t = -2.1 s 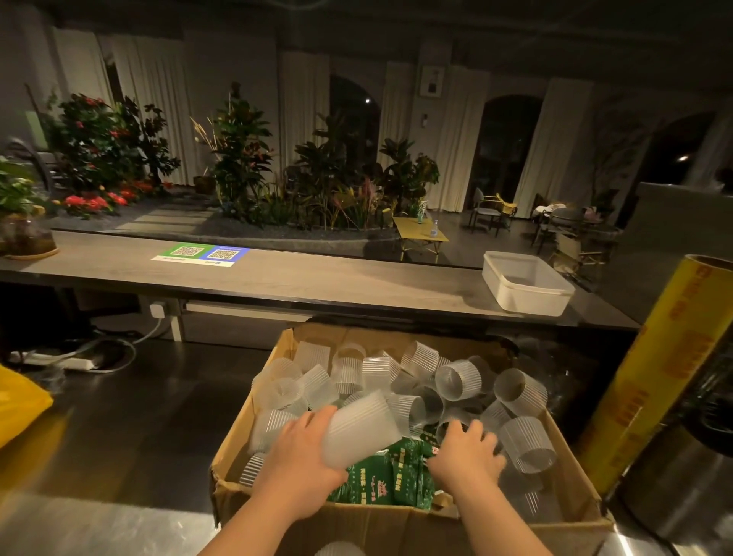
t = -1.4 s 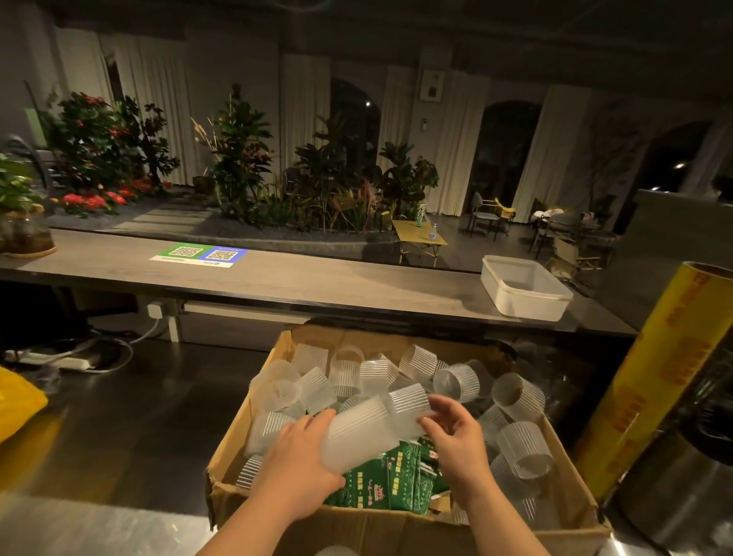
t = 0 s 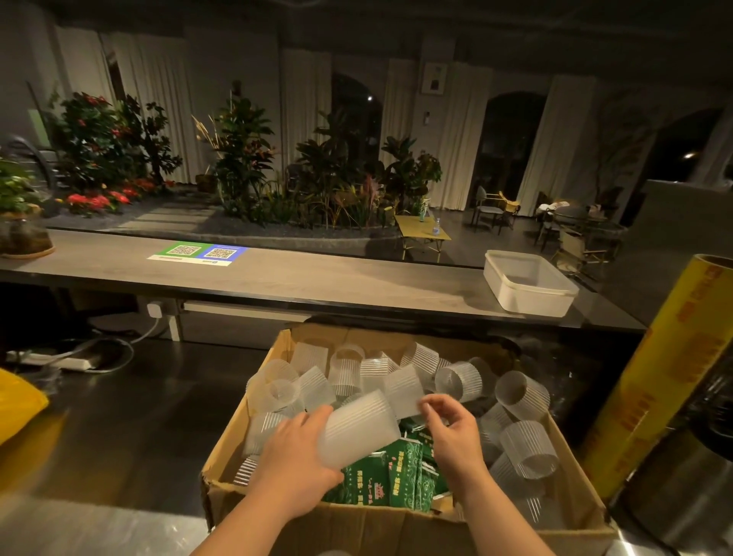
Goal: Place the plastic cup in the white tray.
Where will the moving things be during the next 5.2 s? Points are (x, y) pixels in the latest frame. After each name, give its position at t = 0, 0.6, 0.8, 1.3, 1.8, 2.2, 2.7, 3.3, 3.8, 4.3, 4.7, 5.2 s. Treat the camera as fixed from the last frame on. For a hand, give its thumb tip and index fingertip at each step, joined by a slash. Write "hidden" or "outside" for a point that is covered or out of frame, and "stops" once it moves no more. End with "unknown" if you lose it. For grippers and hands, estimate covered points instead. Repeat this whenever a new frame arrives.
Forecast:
ribbed plastic cup: (458, 383) (458, 383) (458, 382) (429, 380) (387, 417) hidden hidden hidden hidden hidden hidden hidden
ribbed plastic cup: (522, 395) (522, 395) (522, 395) (522, 395) (522, 395) (517, 388) (454, 389) (401, 412) hidden hidden hidden hidden
ribbed plastic cup: (529, 449) (529, 449) (529, 449) (529, 449) (529, 449) (529, 449) (529, 449) (529, 449) (538, 458) (444, 411) (399, 412) hidden
left hand: (347, 465)/(335, 399) (349, 471)/(334, 404) (350, 472)/(335, 403) (349, 468)/(334, 401) (348, 480)/(334, 408) stops
right hand: (421, 406)/(415, 404) (427, 411)/(417, 409) (457, 392)/(468, 381) (428, 385)/(454, 364) (401, 417)/(390, 411) (499, 381)/(527, 370) (447, 392)/(471, 355) (409, 405)/(409, 386) (486, 425)/(493, 393) (437, 392)/(447, 410) (411, 395)/(398, 385) (494, 420)/(520, 399)

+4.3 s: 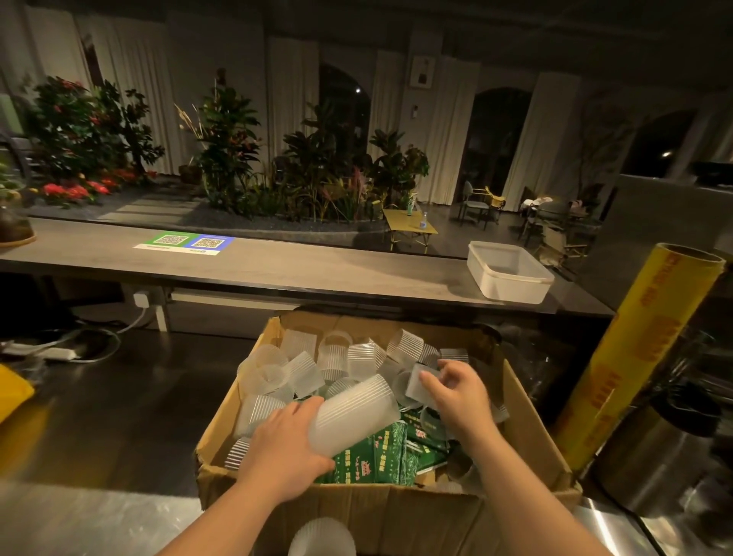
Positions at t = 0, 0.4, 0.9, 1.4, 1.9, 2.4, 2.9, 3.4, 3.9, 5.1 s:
stack of ribbed plastic cups: (350, 416) (353, 412) (352, 413) (355, 414) (360, 419) (423, 405) outside outside outside (408, 553)
stack of ribbed plastic cups: (322, 539) (322, 539) (322, 539) (322, 539) (322, 539) (322, 539) outside outside outside (322, 538)
ribbed plastic cup: (426, 386) (384, 389) hidden hidden hidden hidden hidden hidden hidden hidden
ribbed plastic cup: (477, 402) (477, 402) (476, 401) (414, 385) hidden hidden hidden hidden hidden hidden
ribbed plastic cup: hidden hidden hidden hidden hidden hidden (371, 407) (371, 407) (371, 407) (351, 400)
left hand: (338, 454)/(323, 391) (338, 453)/(324, 388) (338, 451)/(323, 388) (338, 453)/(326, 389) (339, 454)/(334, 389) (415, 472)/(393, 382) outside/(396, 511) outside/(382, 520) (373, 492)/(385, 482) (260, 445)/(267, 448)
right hand: (421, 372)/(429, 389) (396, 375)/(383, 367) (474, 399)/(498, 379) (418, 374)/(417, 373) (393, 375)/(385, 369) (429, 390)/(432, 339) outside/(400, 504) outside/(377, 533) (369, 538)/(380, 496) (351, 395)/(355, 403)

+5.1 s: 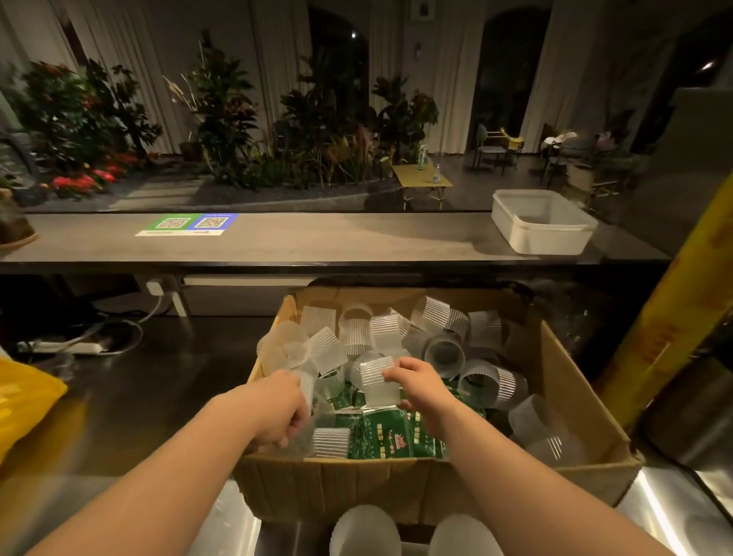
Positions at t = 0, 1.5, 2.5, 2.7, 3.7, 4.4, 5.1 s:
short stack of ribbed plastic cups: (300, 392) (330, 391) (356, 405) (352, 404) (329, 398) (354, 395) (327, 398)
ribbed plastic cup: (330, 443) hidden (362, 386) (359, 384) hidden hidden hidden
ribbed plastic cup: (284, 347) (284, 347) (284, 347) (284, 347) (299, 329) hidden hidden
left hand: (288, 432)/(296, 435) (360, 402)/(327, 367) (379, 418)/(340, 371) (377, 414)/(337, 373) (348, 394)/(304, 373) (368, 410)/(332, 359) (352, 394)/(306, 365)
right hand: (379, 373)/(383, 381) (368, 450)/(368, 443) (366, 387)/(372, 385) (360, 381)/(367, 381) (306, 324)/(308, 334) (346, 367)/(334, 347) (328, 354)/(335, 353)

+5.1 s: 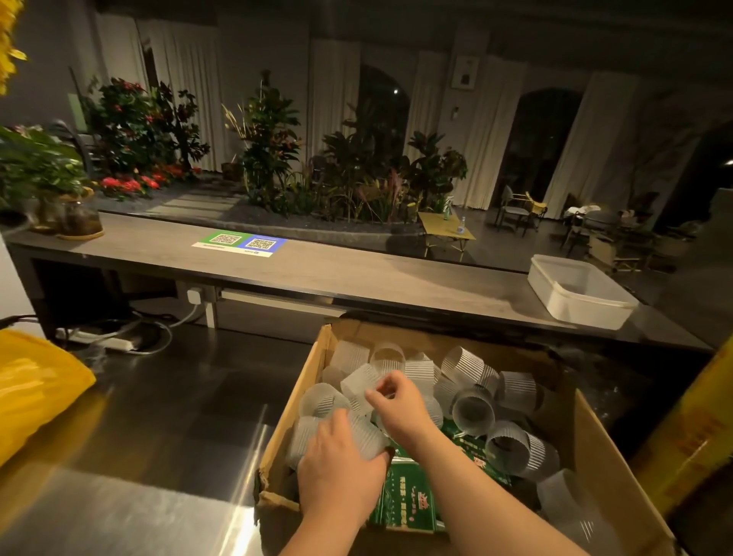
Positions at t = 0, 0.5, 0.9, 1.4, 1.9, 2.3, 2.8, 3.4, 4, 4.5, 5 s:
short stack of ribbed plastic cups: (363, 436) (376, 436) (394, 435) (398, 443) (337, 407) (343, 406) (388, 437) (393, 437) (375, 456) (380, 434) (396, 442)
ribbed plastic cup: (363, 386) (384, 409) hidden hidden hidden hidden hidden hidden hidden hidden hidden
ribbed plastic cup: (305, 443) (305, 443) (305, 443) (305, 443) (357, 435) (394, 430) (409, 411) hidden hidden hidden hidden
ribbed plastic cup: (323, 404) (323, 404) (323, 404) (323, 404) (323, 404) (323, 404) (323, 404) (323, 404) (341, 387) (434, 401) hidden
left hand: (389, 435)/(346, 398) (406, 444)/(362, 404) (414, 458)/(376, 397) (416, 465)/(383, 400) (372, 408)/(314, 384) (376, 409)/(321, 385) (410, 459)/(374, 401) (400, 466)/(377, 399) (387, 473)/(354, 429) (398, 455)/(367, 403) (408, 471)/(385, 404)
right hand: (365, 390)/(372, 390) (396, 411)/(399, 432) (411, 428)/(405, 438) (393, 436)/(381, 404) (312, 448)/(313, 417) (408, 411)/(407, 424) (414, 423)/(422, 430) (401, 430)/(399, 451) (349, 401)/(348, 399) (426, 397)/(415, 399) (403, 423)/(397, 434)

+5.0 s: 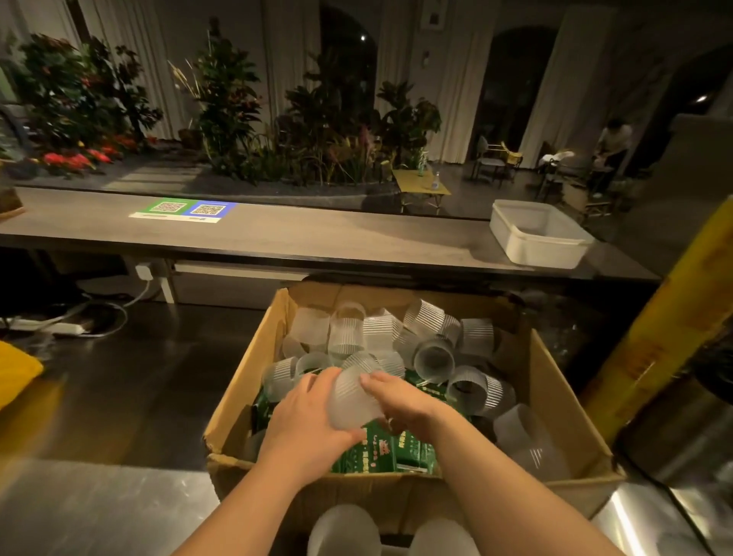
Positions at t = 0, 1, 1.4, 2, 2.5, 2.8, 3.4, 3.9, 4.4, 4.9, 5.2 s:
short stack of ribbed plastic cups: (353, 398) (362, 403) (365, 401) (366, 401) (365, 404) (363, 409) (366, 401) (366, 402) (365, 404) (368, 413) (369, 406)
ribbed plastic cup: (468, 390) (402, 381) hidden hidden hidden hidden hidden hidden hidden hidden hidden
ribbed plastic cup: (495, 397) (495, 397) (495, 397) (475, 384) (423, 384) (399, 396) hidden hidden hidden hidden hidden
ribbed plastic cup: hidden hidden hidden (470, 471) (470, 471) (470, 471) (470, 471) (429, 411) (430, 387) (388, 409) hidden
left hand: (364, 424)/(339, 362) (365, 432)/(353, 363) (371, 430)/(349, 364) (377, 428)/(350, 367) (376, 431)/(353, 365) (375, 436)/(356, 366) (375, 430)/(350, 366) (375, 432)/(349, 367) (371, 431)/(352, 365) (373, 443)/(364, 371) (373, 433)/(354, 367)
right hand: (359, 378)/(355, 389) (384, 379)/(388, 349) (378, 363)/(371, 353) (482, 416)/(473, 377) (419, 383)/(406, 386) (386, 400)/(380, 409) (456, 450)/(461, 438) (421, 406)/(428, 389) (427, 387)/(408, 389) (393, 424)/(381, 427) (471, 419)/(486, 409)

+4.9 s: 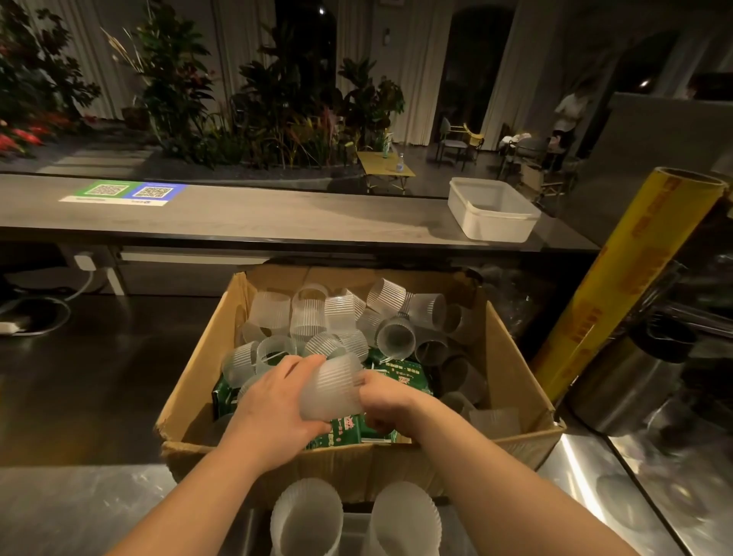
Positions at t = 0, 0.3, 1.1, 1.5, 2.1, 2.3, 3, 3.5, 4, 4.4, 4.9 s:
ribbed plastic cup: (457, 408) (457, 408) (457, 408) (455, 418) (391, 361) (378, 359) hidden hidden hidden hidden hidden
ribbed plastic cup: hidden hidden hidden hidden hidden hidden (448, 372) (407, 376) hidden hidden hidden
ribbed plastic cup: hidden hidden hidden hidden hidden hidden hidden hidden hidden (493, 428) (466, 391)
right hand: (353, 398)/(341, 402) (429, 387)/(443, 377) (332, 351)/(329, 335) (465, 424)/(448, 398) (381, 373)/(393, 328) (367, 349)/(364, 330) (448, 386)/(442, 350) (406, 361)/(416, 367) (346, 344)/(338, 337) (472, 404)/(468, 405) (431, 369)/(457, 373)

